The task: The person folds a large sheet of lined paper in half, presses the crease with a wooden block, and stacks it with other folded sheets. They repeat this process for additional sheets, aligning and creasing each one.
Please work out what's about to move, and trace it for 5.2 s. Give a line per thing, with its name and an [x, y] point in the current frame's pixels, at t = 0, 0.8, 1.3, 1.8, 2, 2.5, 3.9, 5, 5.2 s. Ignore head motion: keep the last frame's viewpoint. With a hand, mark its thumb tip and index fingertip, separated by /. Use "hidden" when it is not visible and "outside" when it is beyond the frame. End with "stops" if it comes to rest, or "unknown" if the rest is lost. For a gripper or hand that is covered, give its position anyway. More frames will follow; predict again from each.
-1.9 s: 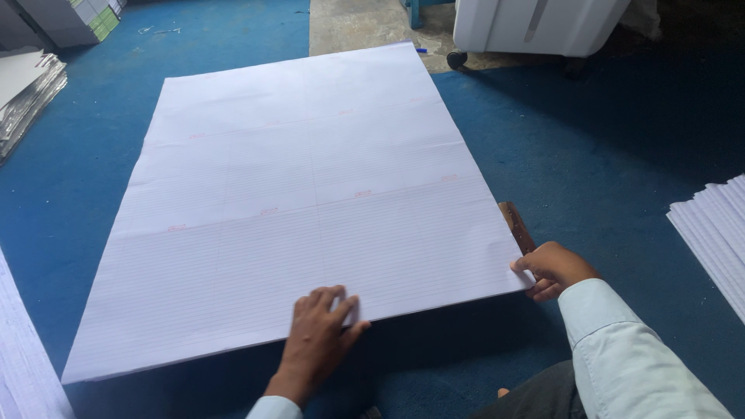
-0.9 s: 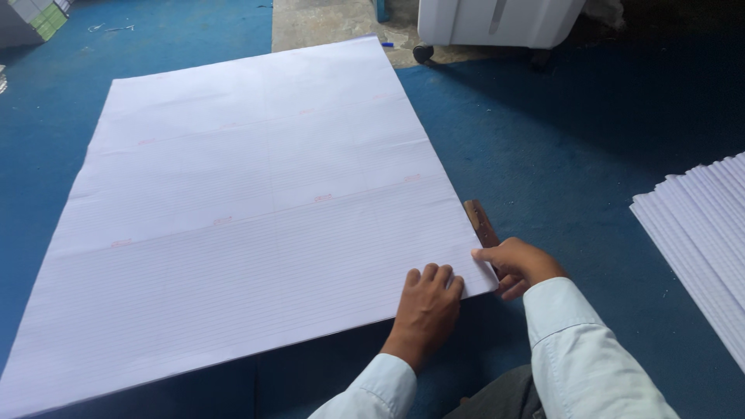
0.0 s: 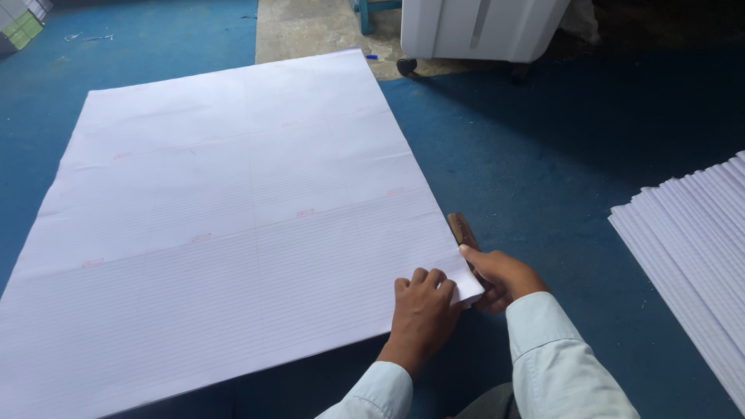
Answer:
left hand: [459, 301]/[449, 293] [457, 307]/[448, 293] [461, 309]/[451, 290] [472, 316]/[468, 278] [472, 311]/[466, 275] [476, 316]/[463, 274] [459, 303]/[453, 295] [438, 290]/[453, 280] [434, 286]/[453, 260]
right hand: [464, 246]/[478, 277] [462, 249]/[479, 276] [464, 247]/[484, 272] [463, 245]/[476, 270] [464, 245]/[476, 269] [462, 254]/[473, 272] [469, 263]/[480, 270] [471, 281]/[478, 275] [472, 281]/[481, 277]

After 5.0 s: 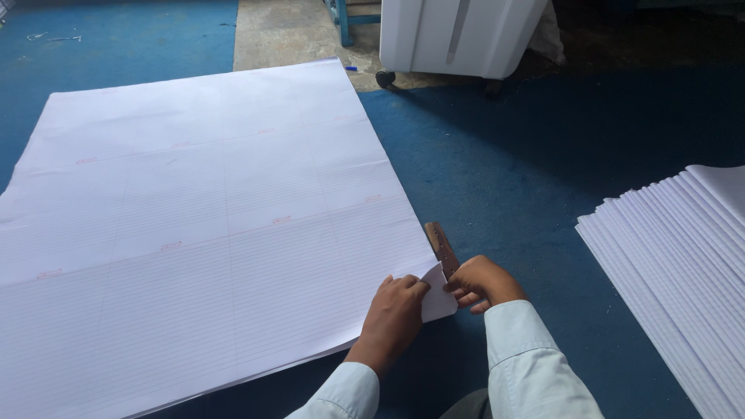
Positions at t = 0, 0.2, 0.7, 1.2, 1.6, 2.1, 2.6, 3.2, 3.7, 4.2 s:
left hand: [414, 298]/[428, 287] [410, 293]/[428, 268] [418, 301]/[427, 296] [418, 305]/[425, 299] [420, 308]/[427, 299] [432, 318]/[428, 297] [429, 320]/[431, 296] [431, 316]/[428, 294] [423, 314]/[424, 294] [423, 313]/[427, 296]
right hand: [446, 288]/[453, 281] [447, 287]/[456, 283] [446, 294]/[453, 288] [457, 293]/[465, 288] [451, 289]/[456, 282] [450, 283]/[455, 278] [446, 285]/[448, 278] [446, 286]/[451, 275] [445, 263]/[454, 271] [442, 282]/[452, 281]

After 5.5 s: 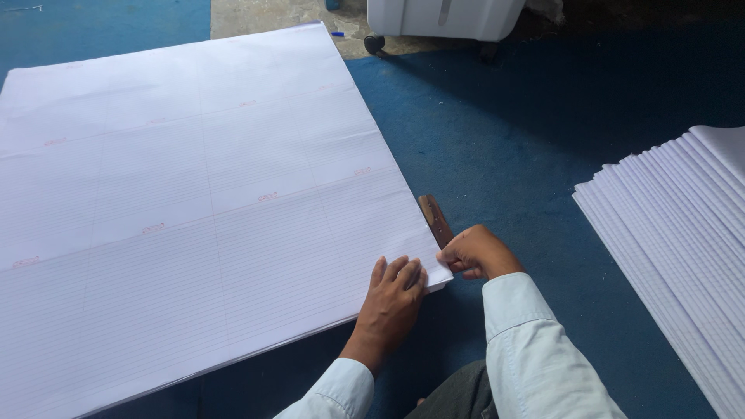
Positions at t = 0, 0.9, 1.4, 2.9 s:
left hand: [425, 291]/[423, 271] [447, 296]/[427, 269] [423, 253]/[421, 267] [346, 199]/[356, 201]
right hand: [438, 257]/[444, 251] [433, 243]/[440, 249] [441, 214]/[436, 241] [387, 259]/[409, 267]

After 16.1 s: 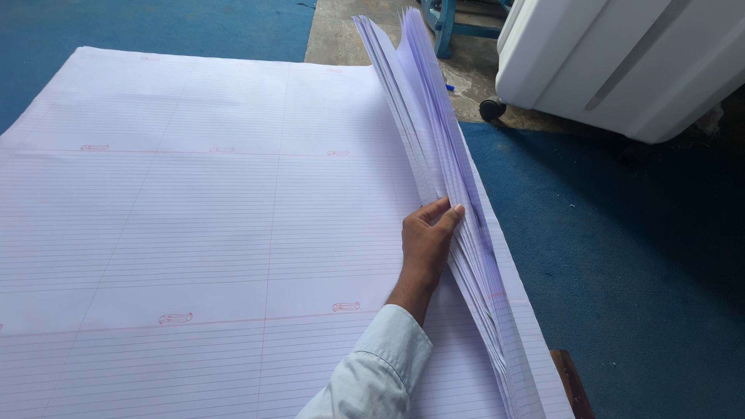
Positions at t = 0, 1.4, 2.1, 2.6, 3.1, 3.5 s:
left hand: [460, 210]/[452, 202] [455, 207]/[460, 213] [444, 205]/[447, 225] [442, 206]/[448, 225] [441, 206]/[448, 219] [453, 203]/[431, 188]

